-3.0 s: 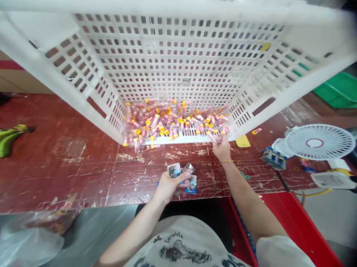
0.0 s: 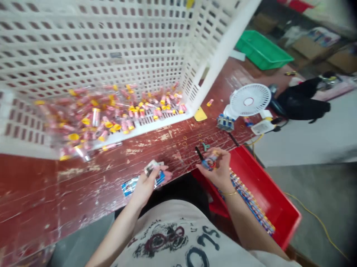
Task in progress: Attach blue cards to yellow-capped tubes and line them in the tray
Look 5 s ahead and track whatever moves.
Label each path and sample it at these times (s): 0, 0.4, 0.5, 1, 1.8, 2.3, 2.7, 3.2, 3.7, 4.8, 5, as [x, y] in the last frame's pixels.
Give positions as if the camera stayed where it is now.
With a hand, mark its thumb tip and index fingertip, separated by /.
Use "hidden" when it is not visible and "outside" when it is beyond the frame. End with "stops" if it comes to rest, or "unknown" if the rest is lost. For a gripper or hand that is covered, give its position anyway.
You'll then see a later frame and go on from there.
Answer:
stack of blue cards: [155, 172] [168, 186] [168, 183] [141, 175] [114, 189] [126, 182] [126, 180] [125, 172] [138, 177] [167, 188] [153, 199]
yellow-capped tube: [210, 161] [229, 170] hidden hidden hidden hidden hidden hidden hidden hidden hidden
blue card sleeve: [208, 163] [227, 171] hidden hidden hidden hidden hidden hidden hidden hidden hidden
yellow-capped tube: hidden hidden hidden hidden [125, 150] [128, 156] [134, 161] [139, 171] [162, 164] hidden hidden
blue card sleeve: hidden hidden hidden hidden hidden hidden [135, 181] [138, 177] [161, 168] hidden hidden
left hand: [164, 167]/[169, 168] [179, 184]/[178, 183] [178, 181]/[177, 179] [151, 170]/[151, 169] [122, 181]/[128, 179] [139, 181]/[138, 178] [135, 174]/[141, 170] [135, 165]/[143, 165] [145, 171]/[150, 170] [174, 184]/[175, 187] [159, 186]/[160, 185]
right hand: [202, 166]/[216, 154] [222, 170]/[233, 169] unknown

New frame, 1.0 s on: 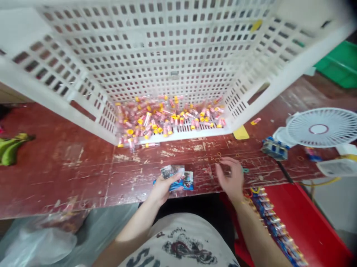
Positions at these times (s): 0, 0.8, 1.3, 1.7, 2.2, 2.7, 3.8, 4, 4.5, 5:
stack of blue cards: [173, 177] [150, 181] [160, 179] [160, 177] [161, 170] [171, 178] [195, 199] [180, 204] [127, 193] [123, 152]
yellow-capped tube: hidden [163, 150] [169, 157] [172, 162] [173, 173] [195, 173] hidden hidden hidden hidden
blue card sleeve: hidden hidden hidden [167, 180] [171, 178] [193, 176] hidden hidden hidden hidden
left hand: [183, 175]/[181, 174] [158, 177]/[162, 177] [172, 182]/[170, 179] [170, 175]/[174, 172] [171, 166]/[177, 168] [179, 174]/[182, 174] [202, 197]/[202, 201] [188, 194]/[189, 193] [131, 188]/[136, 187] [123, 150]/[126, 147]
right hand: [219, 168]/[223, 165] [161, 155]/[161, 146] [170, 165]/[172, 156] [170, 166]/[176, 157] [167, 189]/[174, 167] [188, 187]/[198, 167] [219, 214]/[229, 190] [178, 210]/[166, 188] [119, 159]/[116, 157] [111, 129]/[108, 125]

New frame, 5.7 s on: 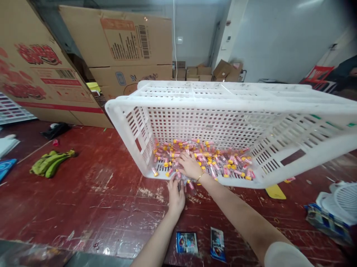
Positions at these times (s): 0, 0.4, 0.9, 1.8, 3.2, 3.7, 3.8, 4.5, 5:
stack of blue cards: [180, 185] [172, 185] [165, 187] [160, 203] [218, 266] [216, 262] [217, 261] [217, 256] [216, 248]
yellow-capped tube: hidden hidden [288, 246] [286, 246] [242, 246] [257, 243] [252, 241] [235, 238] [235, 253]
blue card sleeve: hidden hidden hidden hidden hidden hidden hidden [228, 264] [234, 261]
left hand: [180, 183]/[182, 182] [173, 184]/[176, 184] [168, 185]/[168, 184] [162, 197]/[165, 197] outside/[229, 263] outside/[228, 262] outside/[228, 262] [232, 254]/[232, 247] [237, 253]/[236, 247]
right hand: [178, 168]/[176, 161] [196, 165]/[193, 158] [304, 244]/[304, 248] [284, 247]/[295, 253] [250, 231]/[236, 223] [243, 239]/[241, 234] [243, 245]/[245, 233] [233, 237]/[238, 234] outside/[235, 241]

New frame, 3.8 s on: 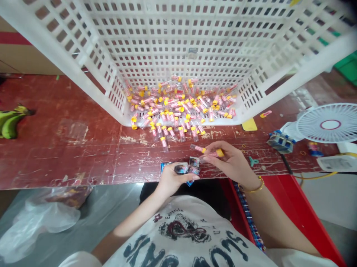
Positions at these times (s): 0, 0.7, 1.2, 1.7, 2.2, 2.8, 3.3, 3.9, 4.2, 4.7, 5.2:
stack of blue cards: [186, 173] [186, 170] [185, 165] [190, 165] [203, 194] [195, 175] [180, 164] [188, 165] [187, 159] [191, 162] [197, 180]
yellow-capped tube: [214, 154] [202, 156] [201, 165] [204, 168] [286, 213] hidden hidden hidden hidden hidden hidden
blue card sleeve: hidden [194, 173] [199, 170] [202, 171] [283, 213] hidden hidden hidden hidden hidden hidden
yellow-capped tube: [198, 148] [198, 148] [198, 148] [198, 148] [198, 148] [198, 148] [204, 148] [200, 153] [197, 162] [203, 164] [286, 213]
blue card sleeve: hidden hidden hidden hidden hidden hidden hidden [196, 170] [195, 170] [202, 168] [285, 213]
left hand: [199, 177]/[195, 172] [198, 166]/[199, 163] [201, 165]/[202, 162] [205, 166]/[206, 164] [216, 194]/[214, 193] [206, 174]/[203, 174] [192, 162]/[192, 163] [202, 168]/[200, 166] [203, 159]/[204, 160] [206, 164]/[206, 162] [208, 180]/[207, 181]
right hand: [206, 158]/[210, 151] [200, 155]/[205, 154] [190, 177]/[201, 158] [193, 178]/[205, 160] [272, 205]/[292, 209] [270, 190]/[284, 192] [205, 149]/[204, 147] [202, 154]/[206, 150] [200, 168]/[202, 156] [195, 175]/[205, 156] [268, 202]/[286, 205]

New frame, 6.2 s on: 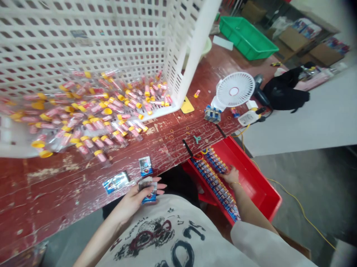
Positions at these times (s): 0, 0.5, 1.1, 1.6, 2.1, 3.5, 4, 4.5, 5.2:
stack of blue cards: [148, 190] [118, 185] [121, 179] [125, 179] [123, 166] [152, 178] [136, 177] [129, 175] [125, 172]
yellow-capped tube: hidden [139, 133] [122, 154] [132, 164] [139, 171] hidden hidden hidden hidden
yellow-capped tube: hidden hidden hidden hidden hidden hidden [153, 134] [146, 149] [134, 172]
left hand: [157, 185]/[161, 180] [127, 175]/[132, 174] [130, 177]/[129, 172] [133, 171]/[139, 166] [138, 163]/[144, 160] [160, 175]/[163, 173] [143, 171]/[147, 169] [140, 173]/[141, 172] [138, 168]/[145, 165]
right hand: [222, 172]/[233, 167] [138, 145]/[140, 140] [122, 163]/[127, 146] [126, 174]/[134, 155] [133, 195]/[138, 161] unknown

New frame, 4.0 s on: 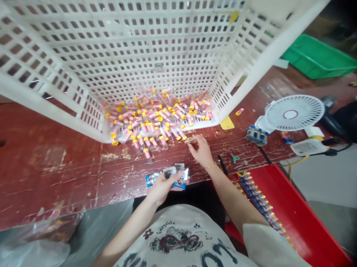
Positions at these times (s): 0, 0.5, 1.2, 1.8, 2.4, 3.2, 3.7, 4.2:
stack of blue cards: [176, 177] [171, 173] [169, 169] [173, 172] [191, 179] [183, 180] [132, 182] [149, 173]
yellow-capped tube: [192, 142] [191, 154] [178, 172] [188, 170] [262, 192] hidden hidden hidden
blue card sleeve: hidden hidden [177, 179] [187, 174] [259, 193] hidden hidden hidden
yellow-capped tube: [148, 155] [148, 155] [148, 155] [148, 155] [148, 155] [148, 155] [145, 155] [166, 153]
left hand: [183, 173]/[185, 172] [182, 174]/[181, 174] [182, 169]/[185, 167] [185, 171]/[188, 169] [201, 177]/[204, 177] [192, 178]/[191, 175] [141, 178]/[141, 176] [161, 175]/[159, 173]
right hand: [192, 146]/[193, 142] [195, 154]/[197, 146] [179, 175]/[182, 165] [179, 182]/[187, 165] [250, 197]/[265, 191] [260, 193]/[270, 188] [147, 161]/[143, 154] [162, 159]/[167, 149]

